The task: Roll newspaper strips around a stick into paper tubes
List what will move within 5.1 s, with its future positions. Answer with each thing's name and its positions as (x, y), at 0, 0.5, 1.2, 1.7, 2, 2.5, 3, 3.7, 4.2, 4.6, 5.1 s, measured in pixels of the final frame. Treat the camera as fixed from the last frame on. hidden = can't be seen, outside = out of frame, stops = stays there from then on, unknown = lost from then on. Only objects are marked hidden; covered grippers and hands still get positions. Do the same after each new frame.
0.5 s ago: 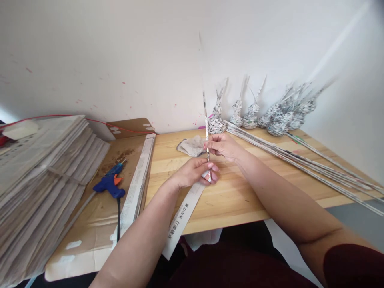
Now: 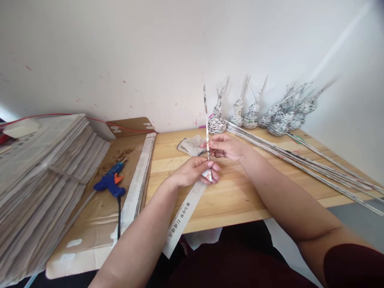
partly rolled newspaper tube: (208, 148) (209, 147) (209, 148) (207, 146) (207, 144) (207, 141) (209, 141) (210, 141) (206, 137) stops

